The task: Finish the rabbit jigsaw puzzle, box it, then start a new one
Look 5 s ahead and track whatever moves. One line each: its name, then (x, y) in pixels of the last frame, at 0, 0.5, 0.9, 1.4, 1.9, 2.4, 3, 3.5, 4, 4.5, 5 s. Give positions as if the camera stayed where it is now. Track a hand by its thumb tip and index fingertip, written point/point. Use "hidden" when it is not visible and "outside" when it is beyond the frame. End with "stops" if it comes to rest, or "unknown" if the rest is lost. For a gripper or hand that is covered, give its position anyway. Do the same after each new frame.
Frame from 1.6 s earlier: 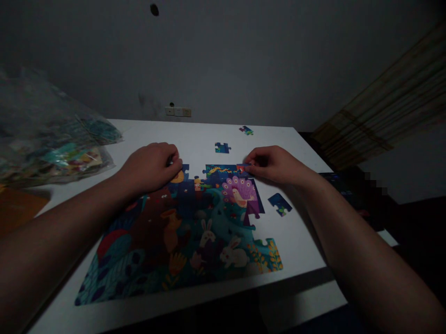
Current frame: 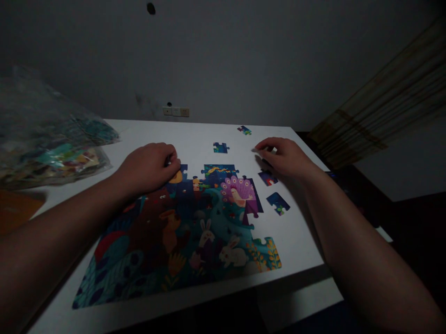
blue edge puzzle piece: (221, 148) (219, 148) (219, 151) (220, 151) (194, 165) (190, 171) (190, 174) (187, 172) stops
purple and green puzzle piece: (245, 130) (245, 130) (245, 130) (245, 130) (245, 130) (245, 130) (245, 130) (245, 130) (245, 130) (241, 132) (239, 146)
right hand: (255, 153)/(254, 152) (219, 152)/(217, 144) (225, 160)/(214, 145) (219, 150)/(226, 147) (196, 168)/(200, 162) (196, 168)/(190, 166) (199, 172)/(193, 173) (226, 141)/(221, 146) (239, 145)/(239, 144) (239, 144)/(237, 134) (241, 153)/(242, 154)

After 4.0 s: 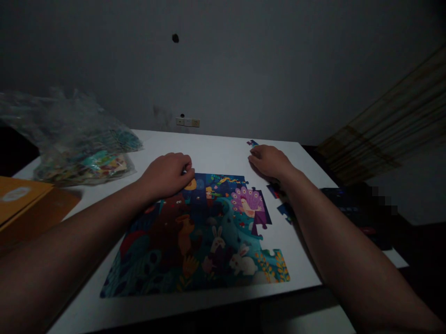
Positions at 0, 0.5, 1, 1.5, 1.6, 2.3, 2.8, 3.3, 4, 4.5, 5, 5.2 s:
purple and green puzzle piece: (252, 143) (251, 145) (250, 159) (254, 180) (255, 180) (257, 179) (255, 180) (258, 180) (269, 237) (269, 245) stops
right hand: (249, 157)/(249, 157) (249, 156)/(247, 147) (251, 166)/(252, 166) (257, 186)/(259, 175) (258, 187)/(255, 176) (257, 180)/(247, 175) (255, 182)/(254, 179) (258, 183)/(253, 172) (271, 238)/(264, 230) (271, 248)/(267, 236) (269, 245)/(276, 212) (268, 245)/(275, 209)

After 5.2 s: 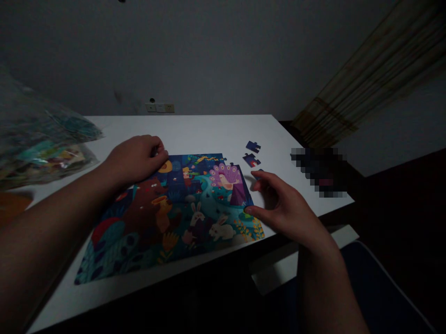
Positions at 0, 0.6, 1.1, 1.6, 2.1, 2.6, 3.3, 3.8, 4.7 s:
blue and green corner puzzle piece: (261, 176) (261, 176) (261, 176) (259, 172) (228, 154) (229, 156) (231, 159) stops
dark blue corner puzzle piece: (254, 147) (254, 147) (254, 147) (254, 147) hidden hidden hidden (252, 145) (245, 140)
left hand: (167, 156)/(160, 159) (168, 155)/(159, 159) (167, 155)/(158, 158) (167, 155)/(160, 159) (167, 154)/(162, 159) (168, 154)/(160, 159) (168, 155)/(160, 159) (167, 153)/(160, 159) (113, 116)/(119, 128)
right hand: (246, 208)/(250, 177) (243, 228)/(233, 201) (265, 179)/(268, 171) (256, 175)/(251, 162) (221, 153)/(221, 153) (226, 156)/(224, 157) (228, 158)/(223, 150) (251, 149)/(252, 146) (240, 143)/(243, 142)

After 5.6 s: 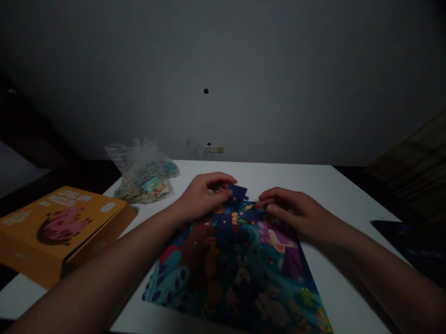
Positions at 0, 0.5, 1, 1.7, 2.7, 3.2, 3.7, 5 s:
blue and red puzzle piece: (309, 219) (309, 219) (308, 222) (209, 211) (188, 212) (187, 212) (187, 212) hidden
dark blue corner puzzle piece: (238, 193) (197, 198) (192, 199) (182, 204) (182, 204) (182, 204) (182, 204) hidden
left hand: (232, 194)/(235, 185) (194, 195)/(197, 196) (194, 199)/(197, 197) (200, 186)/(207, 186) (201, 175)/(206, 179) (202, 177)/(204, 182) (203, 177)/(206, 181) (207, 175)/(209, 174)
right hand: (263, 213)/(257, 206) (321, 234)/(302, 213) (315, 236)/(300, 222) (207, 220)/(202, 211) (190, 211)/(187, 215) (206, 203)/(189, 196) (198, 217)/(189, 214) (189, 208)/(190, 197)

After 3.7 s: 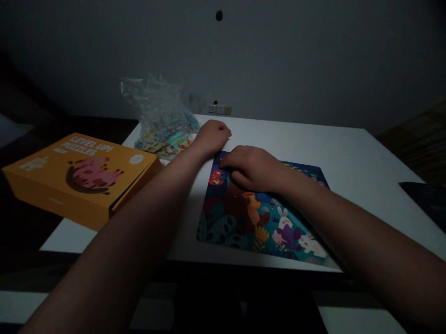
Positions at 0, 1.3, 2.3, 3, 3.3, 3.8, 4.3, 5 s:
left hand: (228, 132)/(230, 138) (239, 128)/(236, 129) (279, 183)/(273, 163) (258, 200)/(241, 169) (261, 204)/(242, 170) (249, 195)/(239, 168) (260, 184)/(242, 160) (241, 168)/(229, 147)
right hand: (231, 172)/(218, 170) (217, 164)/(213, 154) (282, 191)/(278, 169) (283, 180)/(290, 162) (275, 163)/(283, 149) (247, 175)/(250, 154) (296, 194)/(290, 171) (297, 190)/(293, 169)

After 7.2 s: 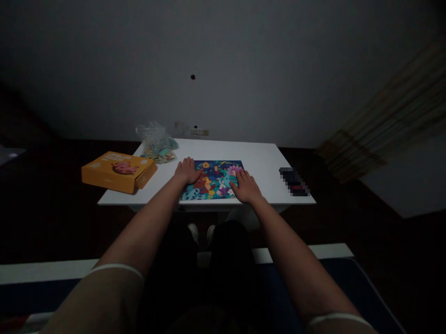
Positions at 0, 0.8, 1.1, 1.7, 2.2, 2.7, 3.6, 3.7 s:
left hand: (203, 168)/(192, 159) (206, 163)/(204, 157) (203, 158)/(198, 150) (194, 167)/(201, 162) (193, 205)/(195, 190) (188, 206)/(192, 195) (185, 190)/(188, 185) (183, 191)/(188, 182)
right hand: (231, 182)/(238, 171) (221, 170)/(228, 162) (201, 171)/(204, 160) (209, 200)/(208, 186) (212, 196)/(212, 186) (211, 198)/(212, 186) stops

